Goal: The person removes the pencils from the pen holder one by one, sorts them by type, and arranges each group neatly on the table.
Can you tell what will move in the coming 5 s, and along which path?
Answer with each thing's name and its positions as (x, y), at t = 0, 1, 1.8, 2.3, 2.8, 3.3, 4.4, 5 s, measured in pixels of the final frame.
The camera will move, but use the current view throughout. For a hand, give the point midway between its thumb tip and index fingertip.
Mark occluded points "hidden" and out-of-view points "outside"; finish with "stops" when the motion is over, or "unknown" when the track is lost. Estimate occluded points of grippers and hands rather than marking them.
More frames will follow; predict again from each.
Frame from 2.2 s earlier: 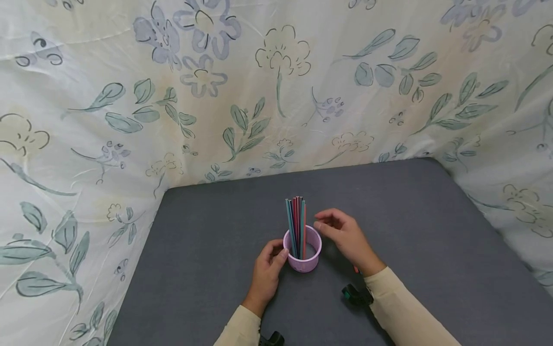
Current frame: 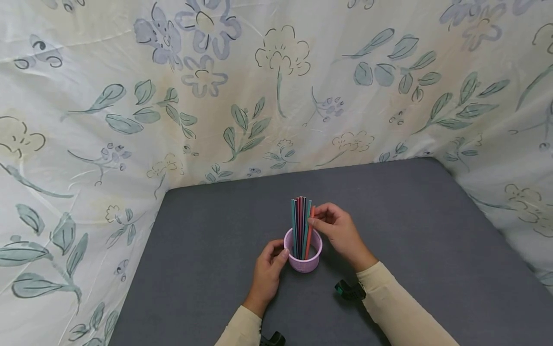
orange pencil with yellow end: (310, 234) (315, 228) (321, 223) (323, 222) (326, 218) (328, 217) (339, 220) (344, 222)
right hand: (313, 218) (320, 208) (326, 204) (330, 201) (334, 197) (337, 197) (345, 197) (350, 199)

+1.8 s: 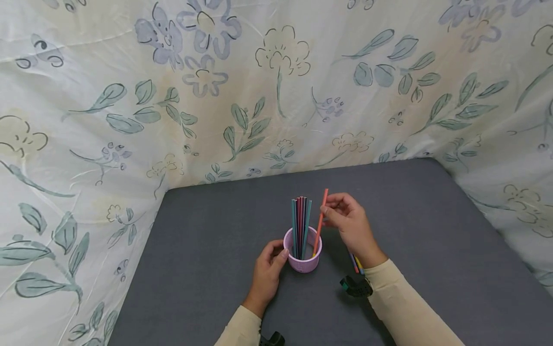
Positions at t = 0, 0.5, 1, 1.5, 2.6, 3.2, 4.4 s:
orange pencil with yellow end: (321, 223) (323, 221) (326, 218) (328, 217) (339, 220) (344, 222) (355, 224)
right hand: (326, 204) (329, 201) (334, 197) (337, 196) (345, 197) (349, 199) (356, 203)

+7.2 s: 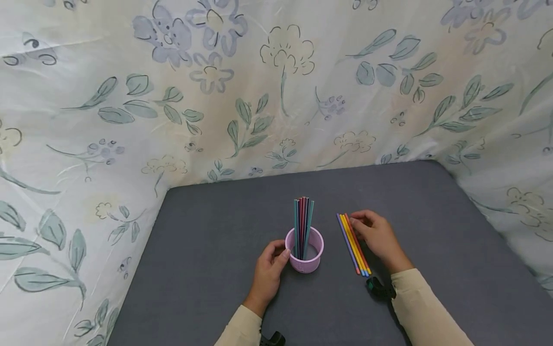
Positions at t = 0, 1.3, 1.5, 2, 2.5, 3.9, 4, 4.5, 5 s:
teal pencil: (296, 228) (296, 228) (296, 228) (296, 228) (296, 228) (294, 227) (294, 226) (290, 222) (285, 219)
left hand: (291, 248) (292, 245) (291, 245) (289, 240) (294, 230) (296, 218) (295, 217) (291, 213) (285, 211)
right hand: (352, 218) (322, 239) (322, 240) stops

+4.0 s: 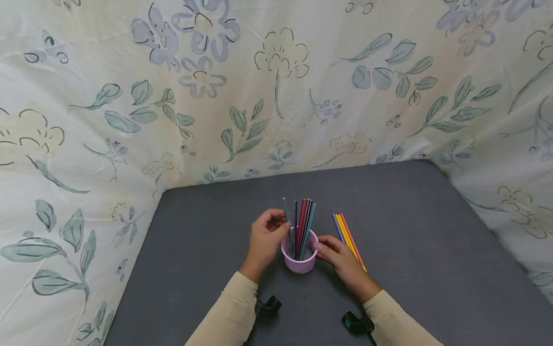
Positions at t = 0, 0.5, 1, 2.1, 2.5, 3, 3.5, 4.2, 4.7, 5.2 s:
teal pencil: (289, 228) (285, 225) (280, 222) (268, 215) (264, 214) (258, 221) (255, 231) (254, 243) (256, 253) (257, 257)
left hand: (290, 220) (285, 216) (279, 214) (267, 205) (262, 204) (258, 210) (254, 220) (254, 231) (256, 237) (256, 241)

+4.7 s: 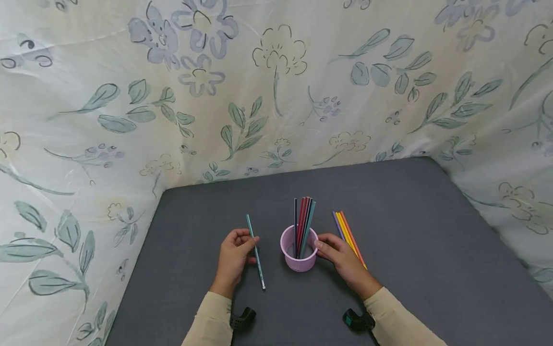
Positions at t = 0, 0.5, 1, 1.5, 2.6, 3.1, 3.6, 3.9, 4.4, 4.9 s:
teal pencil: (256, 252) (257, 255) (261, 252) (261, 259) (269, 277) stops
left hand: (256, 236) (256, 240) (257, 240) (258, 241) (261, 237) (268, 233) (278, 225) (286, 221) (297, 218) (297, 219)

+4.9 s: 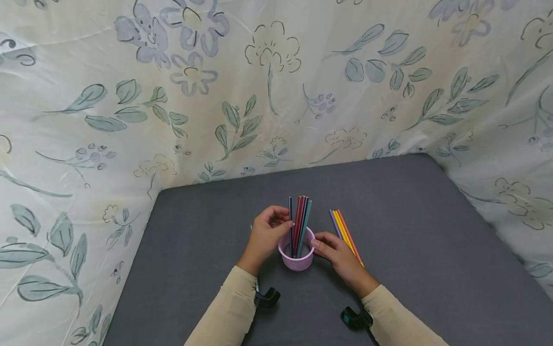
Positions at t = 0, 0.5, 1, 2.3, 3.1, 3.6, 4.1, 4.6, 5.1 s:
dark blue pencil: (291, 227) (289, 225) (285, 223) (276, 217) (264, 212) (260, 213) (259, 217) (252, 224) (248, 231)
left hand: (293, 218) (290, 214) (286, 213) (276, 206) (261, 201) (257, 201) (256, 205) (250, 212) (246, 218)

